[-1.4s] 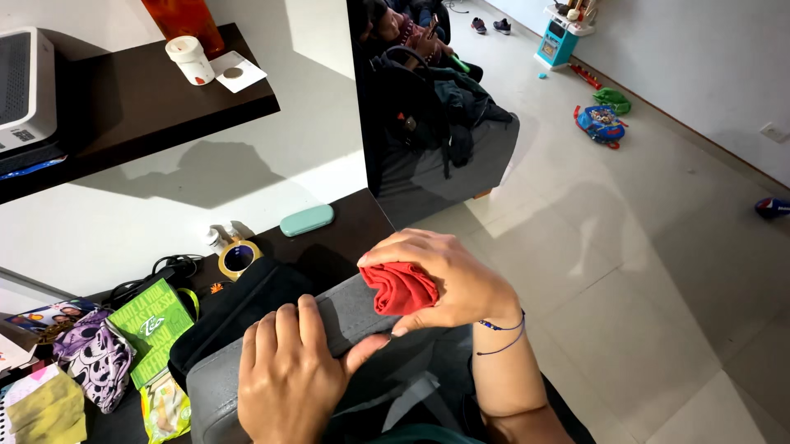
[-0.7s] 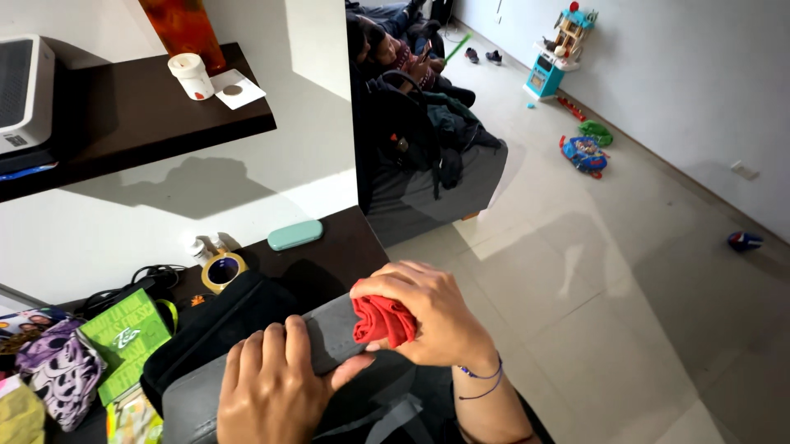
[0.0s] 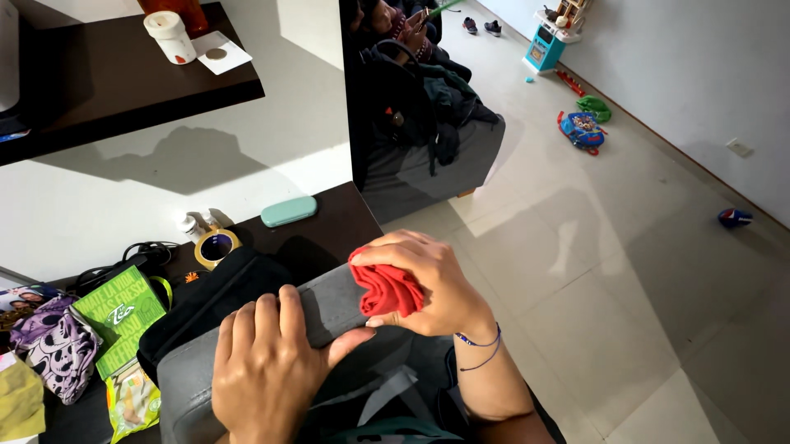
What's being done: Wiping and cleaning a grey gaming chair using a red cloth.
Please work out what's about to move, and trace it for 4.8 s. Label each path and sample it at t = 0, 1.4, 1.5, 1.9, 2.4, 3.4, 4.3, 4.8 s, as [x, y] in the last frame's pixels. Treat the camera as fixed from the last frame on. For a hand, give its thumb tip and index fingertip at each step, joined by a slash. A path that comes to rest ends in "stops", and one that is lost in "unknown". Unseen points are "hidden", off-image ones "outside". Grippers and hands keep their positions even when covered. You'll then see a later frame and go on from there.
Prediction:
red cloth: [388, 289] [448, 313] [452, 316] [423, 305] [448, 311] [453, 312] [438, 294] [377, 309]
right hand: [363, 328]/[357, 264] [429, 314]/[452, 291] [435, 314]/[455, 296] [393, 322]/[427, 271] [439, 323]/[451, 284] [437, 320]/[456, 286] [418, 319]/[428, 260] [365, 383]/[345, 277]

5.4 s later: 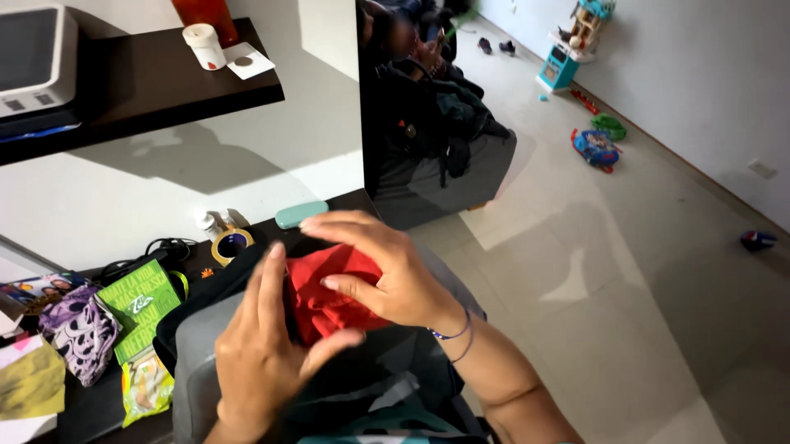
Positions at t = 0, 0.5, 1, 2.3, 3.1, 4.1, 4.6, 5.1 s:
red cloth: [333, 292] [351, 284] [322, 282] [193, 388] [222, 348] [376, 263] [342, 272] [249, 323]
left hand: [368, 333]/[271, 249] [349, 348]/[319, 275] [436, 296]/[392, 210] [261, 422]/[185, 325] [277, 350]/[231, 279] [406, 248]/[392, 211] [379, 291]/[350, 224] [304, 337]/[253, 273]
right hand: [324, 285]/[310, 231] [383, 259]/[361, 231] [402, 270]/[372, 226] [393, 258]/[373, 236] [395, 256]/[377, 234] [398, 248]/[389, 235] [422, 227]/[399, 220] [427, 232]/[402, 227]

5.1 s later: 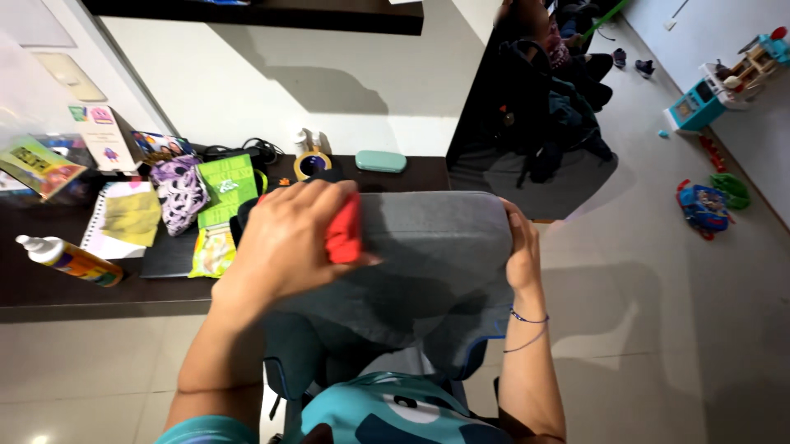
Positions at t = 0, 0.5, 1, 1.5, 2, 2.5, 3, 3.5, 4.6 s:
red cloth: [331, 228] [299, 233] [392, 226] [453, 216] [458, 223] [334, 235] [298, 236] [410, 235] [399, 249]
left hand: [371, 261]/[349, 186] [349, 260]/[320, 192] [415, 255]/[437, 186] [482, 230]/[487, 186] [480, 249]/[489, 191] [365, 268]/[338, 185] [338, 258]/[314, 184] [427, 257]/[449, 192] [412, 278]/[411, 200]
right hand: [514, 215]/[488, 202] [507, 219]/[483, 204] [501, 217]/[477, 202] [501, 217]/[474, 204] [497, 217]/[471, 204] [504, 223]/[477, 206] [508, 224]/[485, 205] [498, 225]/[472, 206] [507, 233]/[482, 215]

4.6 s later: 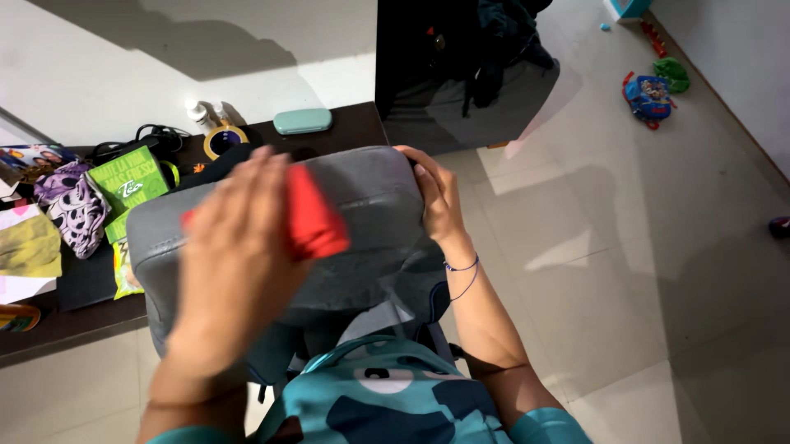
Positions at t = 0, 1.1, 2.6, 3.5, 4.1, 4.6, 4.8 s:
red cloth: [284, 215] [380, 181] [122, 271] [122, 281] [116, 284] [115, 283] [109, 277]
left hand: [315, 242]/[276, 155] [393, 172]/[407, 139] [185, 287]/[104, 211] [172, 298]/[113, 223] [189, 289]/[103, 224] [185, 289]/[103, 223] [171, 284]/[108, 206]

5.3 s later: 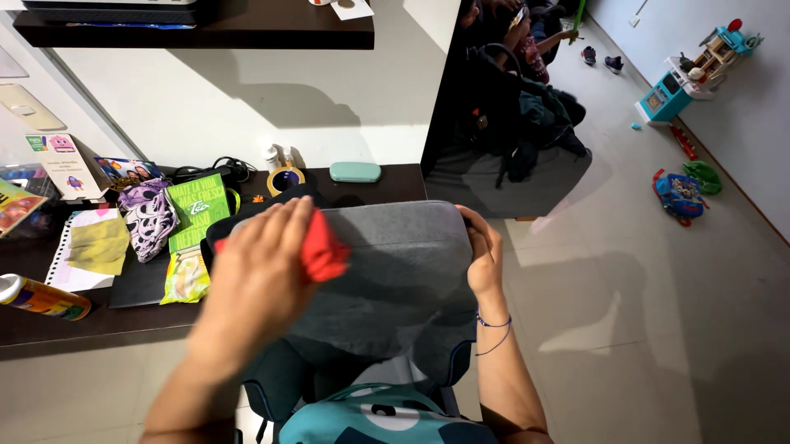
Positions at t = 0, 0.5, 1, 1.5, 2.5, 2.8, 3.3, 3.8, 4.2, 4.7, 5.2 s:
red cloth: [296, 248] [414, 240] [437, 238] [373, 277] [226, 291] [269, 261] [428, 236] [445, 244] [447, 245] [408, 255] [397, 241]
left hand: [335, 258]/[300, 196] [431, 250]/[422, 194] [448, 236]/[448, 195] [377, 290]/[397, 229] [259, 304]/[226, 228] [313, 283]/[274, 210] [467, 265]/[417, 192] [450, 284]/[445, 206] [442, 286]/[452, 202] [413, 260]/[414, 236] [384, 285]/[374, 177]
right hand: [471, 234]/[453, 210] [474, 229]/[455, 207] [461, 221]/[449, 208] [474, 231]/[456, 207] [472, 245]/[455, 219] [474, 242]/[455, 217] [475, 241]/[455, 216] [462, 235]/[447, 226] [469, 233]/[451, 217] [372, 272]/[391, 209] [364, 267]/[371, 213]

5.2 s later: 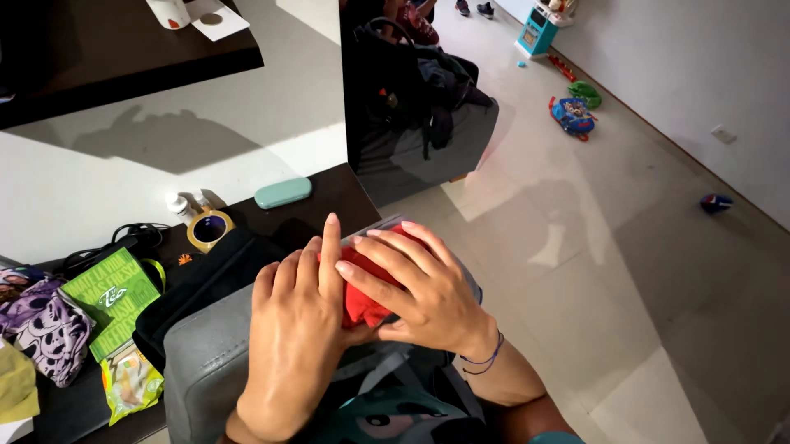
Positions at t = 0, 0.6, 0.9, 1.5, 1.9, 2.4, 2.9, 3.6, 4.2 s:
red cloth: [377, 279] [439, 272] [446, 277] [412, 283] [452, 281] [451, 275] [407, 267] [470, 284] [414, 268]
left hand: [375, 325]/[328, 220] [388, 287]/[318, 242] [389, 287]/[320, 241] [400, 315]/[317, 248] [400, 310]/[317, 249] [397, 300]/[314, 247] [386, 292]/[313, 246] [388, 283]/[314, 240] [394, 301]/[312, 246]
right hand: [350, 320]/[341, 263] [414, 287]/[445, 242] [427, 295]/[454, 255] [396, 295]/[411, 268] [433, 291]/[452, 263] [434, 288]/[449, 257] [386, 283]/[404, 240] [460, 288]/[475, 266] [382, 301]/[411, 238]

